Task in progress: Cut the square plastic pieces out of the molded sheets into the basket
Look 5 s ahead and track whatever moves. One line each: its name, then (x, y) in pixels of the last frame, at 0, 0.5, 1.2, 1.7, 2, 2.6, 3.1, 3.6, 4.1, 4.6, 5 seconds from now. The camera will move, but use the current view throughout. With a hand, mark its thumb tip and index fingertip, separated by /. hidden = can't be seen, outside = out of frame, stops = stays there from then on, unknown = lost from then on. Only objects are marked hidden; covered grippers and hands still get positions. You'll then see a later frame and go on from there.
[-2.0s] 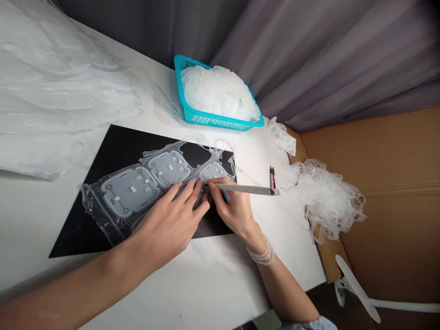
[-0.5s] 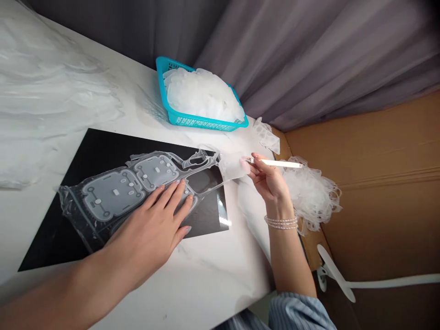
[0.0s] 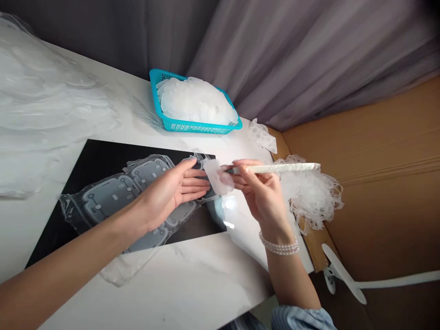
craft knife with white wrapped handle: (274, 168) (242, 173) (232, 182) (258, 199) (279, 220) (291, 200) (273, 218) (277, 215) (225, 176) (201, 111) (219, 165)
translucent molded plastic sheet: (131, 197) (131, 197) (144, 222) (150, 209) stops
square translucent plastic piece: (218, 177) (197, 190) (172, 162) (192, 171) (197, 172) (199, 173) (206, 166) (205, 169) (192, 136) hidden hidden
square translucent plastic piece: (150, 172) (150, 172) (150, 172) (150, 172) (150, 172) (150, 172) (150, 172) (150, 172) (150, 172) (150, 172) (163, 178)
left hand: (197, 158)/(211, 175) (208, 177)/(207, 179) (172, 153)/(173, 148) (188, 144)/(188, 149) (190, 148)/(197, 153) (195, 149)/(203, 150) (191, 164)/(206, 172) (191, 174)/(216, 169) (172, 143)/(163, 117) (151, 135)/(161, 128) (162, 164)/(160, 159)
right hand: (239, 170)/(233, 168) (201, 168)/(226, 173) (209, 167)/(226, 175) (227, 161)/(244, 175) (218, 176)/(255, 195) (222, 168)/(252, 182) (232, 171)/(260, 194) (238, 175)/(269, 205) (209, 135)/(212, 150) (198, 99)/(206, 108) (213, 168)/(224, 169)

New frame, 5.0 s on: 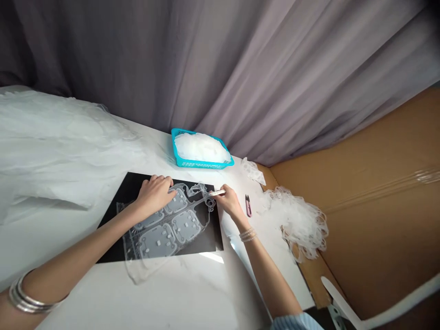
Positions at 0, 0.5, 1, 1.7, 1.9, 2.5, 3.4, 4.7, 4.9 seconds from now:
craft knife with white wrapped handle: (217, 192) (225, 178) (230, 215) (222, 224) (222, 228) (218, 246) (268, 198) (238, 229) (234, 225)
translucent molded plastic sheet: (167, 223) (187, 214) (182, 208) (181, 210) (182, 210) (182, 210) (183, 210) (188, 222) (189, 222)
square translucent plastic piece: (186, 226) (204, 213) (202, 209) (203, 209) (203, 209) (203, 209) (238, 201) (202, 213) (196, 202)
square translucent plastic piece: (175, 201) (189, 195) (188, 194) (198, 196) stops
left hand: (174, 190)/(173, 187) (182, 181)/(185, 174) (190, 239)/(197, 224) (187, 241)/(196, 226) (187, 244)/(196, 226) (187, 242)/(195, 227) (184, 244)/(197, 226) (210, 206)/(208, 205) (200, 196)/(199, 196)
right hand: (213, 194)/(221, 195) (224, 177)/(230, 177) (208, 212)/(203, 216) (201, 219)/(196, 221) (201, 221)/(196, 223) (201, 229)/(194, 225) (251, 191)/(250, 193) (218, 203)/(230, 213) (220, 202)/(230, 211)

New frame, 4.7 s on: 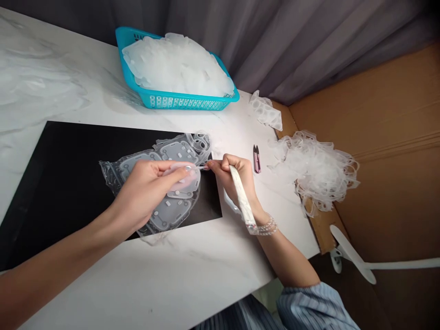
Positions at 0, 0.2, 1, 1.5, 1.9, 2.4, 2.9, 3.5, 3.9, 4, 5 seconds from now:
craft knife with white wrapped handle: (241, 197) (235, 190) (287, 224) (293, 218) (292, 214) (237, 102) (199, 49) (215, 139) (236, 133) (219, 143) (193, 162)
translucent molded plastic sheet: (162, 194) (167, 193) (161, 157) (161, 157) (161, 157) (161, 157) (155, 189) (167, 182) (171, 182) (171, 186) (163, 191)
square translucent plastic piece: (182, 180) (166, 165) (195, 179) (194, 184) (192, 182) (181, 74) (175, 65) hidden hidden hidden hidden
square translucent plastic piece: (177, 152) (177, 152) (177, 152) (177, 152) (177, 152) (177, 152) (177, 152) (176, 154) (169, 154) (166, 156) (149, 154)
left hand: (196, 167)/(196, 166) (175, 154)/(176, 153) (195, 169)/(208, 162) (194, 165)/(204, 157) (193, 162)/(206, 157) (157, 139)/(167, 134) (141, 135)/(150, 125) (138, 154)/(143, 157) (151, 189)/(169, 170) (152, 193)/(166, 172) (151, 202)/(161, 178)
right hand: (210, 162)/(229, 174) (214, 160)/(230, 170) (219, 180)/(254, 201) (217, 176)/(249, 191) (216, 175)/(246, 185) (201, 71)/(226, 92) (190, 27)/(200, 47) (215, 128)/(218, 126) (201, 129)/(190, 136) (180, 137)/(167, 139) (154, 168)/(150, 171)

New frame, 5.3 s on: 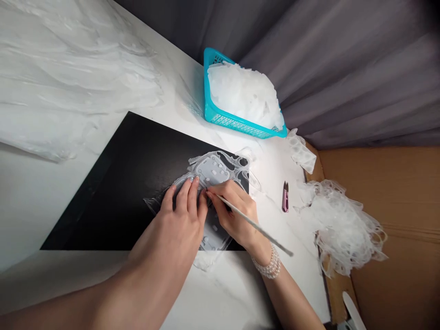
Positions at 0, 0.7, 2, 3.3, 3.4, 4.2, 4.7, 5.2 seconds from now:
craft knife with white wrapped handle: (249, 221) (230, 235) (308, 167) (276, 201) (275, 196) (378, 248) (397, 251) (361, 251)
translucent molded plastic sheet: (208, 209) (207, 207) (215, 202) (213, 208) (214, 207) (245, 218) stops
square translucent plastic piece: (212, 171) (216, 167) (266, 162) hidden hidden (256, 183) (241, 192) (251, 188)
left hand: (194, 213)/(201, 191) (187, 213)/(201, 190) (186, 203)/(204, 183) unknown
right hand: (213, 192)/(206, 195) (214, 188)/(200, 181) (283, 155)/(286, 153) (242, 168)/(261, 180) (248, 166)/(264, 177) (276, 187)/(313, 211) (283, 184)/(322, 207) (275, 183)/(314, 213)

